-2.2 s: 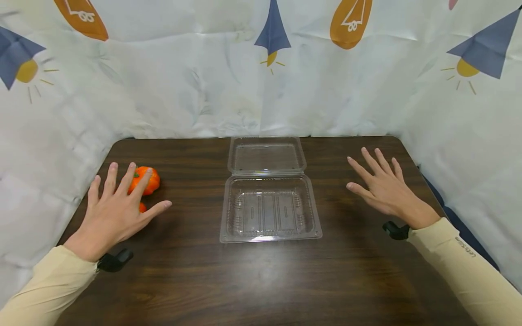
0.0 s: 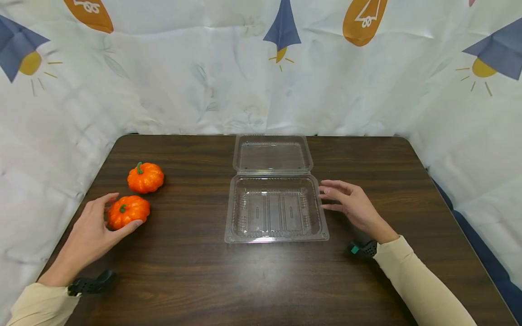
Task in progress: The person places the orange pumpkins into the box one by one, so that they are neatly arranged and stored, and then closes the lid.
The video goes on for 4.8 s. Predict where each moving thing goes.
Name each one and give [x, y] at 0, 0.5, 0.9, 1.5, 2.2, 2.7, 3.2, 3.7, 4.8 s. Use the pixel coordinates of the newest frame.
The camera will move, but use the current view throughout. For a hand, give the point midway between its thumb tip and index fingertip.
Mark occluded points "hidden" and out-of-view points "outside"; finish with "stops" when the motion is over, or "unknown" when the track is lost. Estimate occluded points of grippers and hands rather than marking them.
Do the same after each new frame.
small orange pumpkin: [129, 211] [130, 211] [132, 210] [135, 211] [137, 203] [143, 196] [156, 193] [179, 187] [226, 183]
left hand: [116, 210] [116, 210] [117, 211] [119, 211] [118, 204] [123, 197] [136, 195] [156, 192] [202, 185]
right hand: [317, 187] [312, 193] stops

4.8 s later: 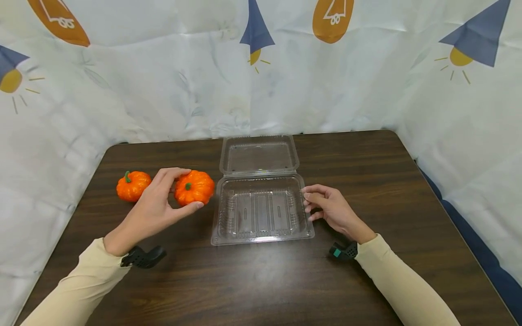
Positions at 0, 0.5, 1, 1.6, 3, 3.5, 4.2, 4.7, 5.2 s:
small orange pumpkin: [195, 188] [209, 188] [223, 186] [234, 186] [258, 193] [263, 196] [272, 204] [276, 207] [280, 207]
left hand: [186, 190] [201, 190] [216, 187] [227, 188] [254, 195] [260, 196] [268, 205] [273, 207] [275, 205]

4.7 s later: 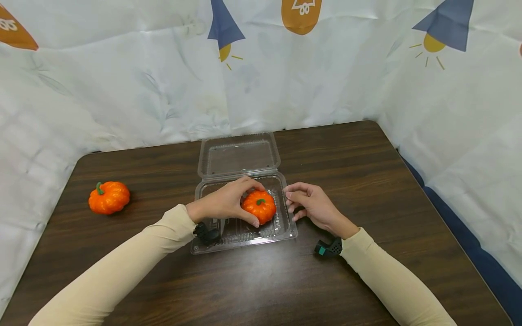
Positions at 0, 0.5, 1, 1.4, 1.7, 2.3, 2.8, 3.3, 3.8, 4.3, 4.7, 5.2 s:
left hand: [255, 209] [256, 207] [248, 202] [236, 194] [224, 190] [195, 181] [172, 179] [146, 181] [113, 176] [88, 176] [80, 181] [80, 188]

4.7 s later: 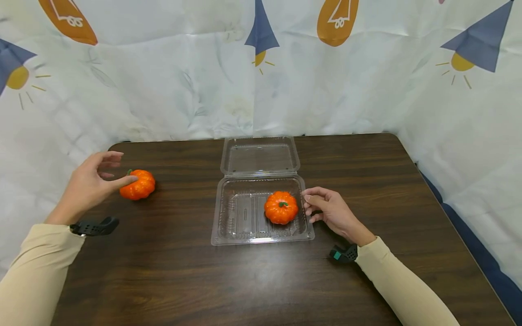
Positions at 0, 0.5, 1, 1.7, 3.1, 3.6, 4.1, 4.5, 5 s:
small orange pumpkin: [138, 185] [138, 185] [138, 185] [138, 183] [136, 185] [147, 181] [159, 178] [168, 177] [185, 178]
left hand: [117, 167] [115, 174] [118, 180] [121, 185] [121, 186] [131, 182] [142, 179] [150, 177] [168, 179]

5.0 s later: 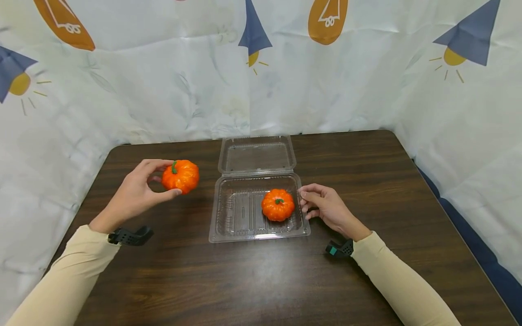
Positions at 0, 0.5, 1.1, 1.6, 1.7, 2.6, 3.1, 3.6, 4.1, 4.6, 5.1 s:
small orange pumpkin: [180, 177] [195, 179] [212, 184] [223, 189] [224, 189] [238, 195] [242, 200] [243, 201] stops
left hand: [166, 179] [182, 181] [199, 187] [211, 190] [213, 191] [227, 195] [233, 199] [234, 201] [235, 205] [236, 199] [228, 192]

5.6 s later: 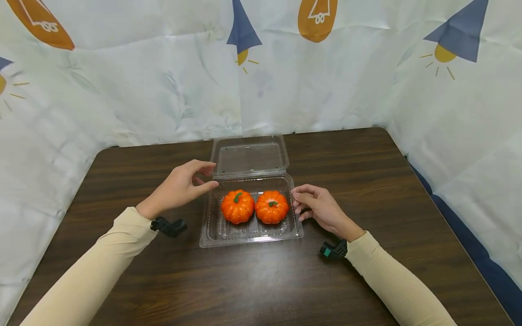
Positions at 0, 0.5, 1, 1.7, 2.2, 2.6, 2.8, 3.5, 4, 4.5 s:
left hand: [206, 176] [195, 164] [192, 158] [195, 152] [199, 151] [203, 151] [205, 153] [205, 152] [201, 148] [199, 146]

